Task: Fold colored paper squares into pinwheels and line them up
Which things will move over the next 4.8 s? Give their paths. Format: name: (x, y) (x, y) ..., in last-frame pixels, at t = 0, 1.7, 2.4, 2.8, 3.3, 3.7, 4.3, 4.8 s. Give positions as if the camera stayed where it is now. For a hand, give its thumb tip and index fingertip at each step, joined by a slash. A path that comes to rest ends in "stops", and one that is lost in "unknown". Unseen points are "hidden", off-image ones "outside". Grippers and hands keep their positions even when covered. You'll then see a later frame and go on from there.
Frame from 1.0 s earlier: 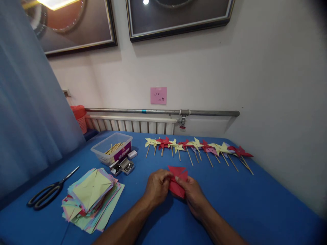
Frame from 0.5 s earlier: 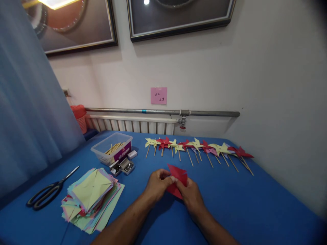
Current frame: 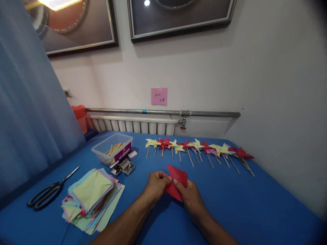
right hand: (173, 178)/(172, 182) (174, 175)/(177, 170) (174, 177)/(179, 168) (174, 177)/(178, 170) (177, 173)/(179, 170) (176, 175)/(179, 174) (173, 177)/(171, 177) (172, 178)/(170, 178)

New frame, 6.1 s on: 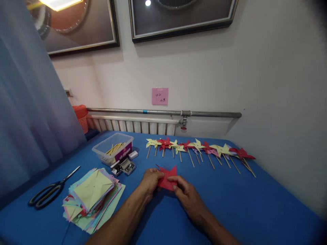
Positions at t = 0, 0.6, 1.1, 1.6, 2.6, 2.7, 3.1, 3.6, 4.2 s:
red paper pinwheel: (167, 179) (170, 184) (173, 185) (169, 179) (173, 187) stops
left hand: (166, 173)/(162, 176) (169, 176)/(164, 178) (172, 179)/(167, 180) (167, 174)/(163, 177) (174, 180)/(169, 181) (174, 181)/(170, 182) (176, 182)/(170, 183) (177, 179)/(171, 182) (177, 178)/(170, 183)
right hand: (172, 186)/(167, 177) (173, 180)/(168, 182) (174, 177)/(174, 181) (174, 181)/(170, 176) (175, 178)/(171, 178) (174, 178)/(171, 178) (174, 177)/(179, 165) (174, 177)/(178, 166) (173, 178)/(175, 169)

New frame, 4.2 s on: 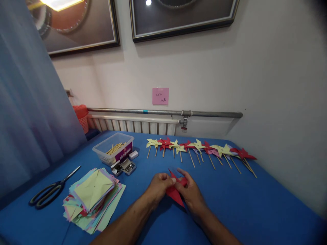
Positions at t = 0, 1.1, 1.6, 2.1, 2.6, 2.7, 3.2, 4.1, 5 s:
left hand: (178, 178)/(170, 183) (175, 177)/(169, 181) (175, 178)/(171, 181) (177, 179)/(171, 181) (175, 179)/(170, 181) (175, 178)/(170, 181) (173, 182)/(170, 181) (171, 182)/(169, 182) (171, 179)/(170, 181)
right hand: (173, 179)/(176, 169) (173, 178)/(171, 180) (175, 177)/(173, 180) (173, 178)/(171, 179) (174, 179)/(171, 181) (173, 178)/(172, 181) (173, 180)/(172, 183) (173, 180)/(174, 185) (174, 178)/(172, 180)

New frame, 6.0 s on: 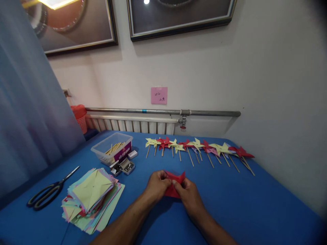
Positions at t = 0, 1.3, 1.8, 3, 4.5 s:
red paper pinwheel: (174, 184) (179, 182) (179, 179) (176, 182) (175, 182)
left hand: (171, 182)/(169, 181) (173, 184)/(176, 174) (176, 184)/(179, 183) (172, 182)/(169, 184) (174, 181)/(170, 181)

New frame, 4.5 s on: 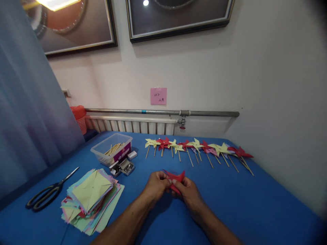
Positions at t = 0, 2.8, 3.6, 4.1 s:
left hand: (173, 182)/(169, 182) (117, 144)/(115, 145) (128, 166)/(129, 168) (130, 165)/(129, 164)

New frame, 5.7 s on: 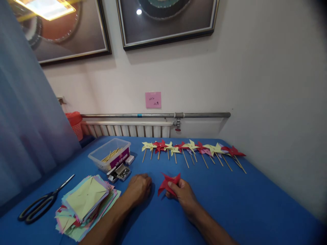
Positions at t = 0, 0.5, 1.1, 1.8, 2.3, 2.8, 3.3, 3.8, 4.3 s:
left hand: (149, 184)/(148, 188) (171, 192)/(173, 195) (163, 185)/(166, 187) (164, 184)/(165, 187) (163, 185)/(165, 188) (163, 184)/(164, 188) (162, 184)/(163, 188) stops

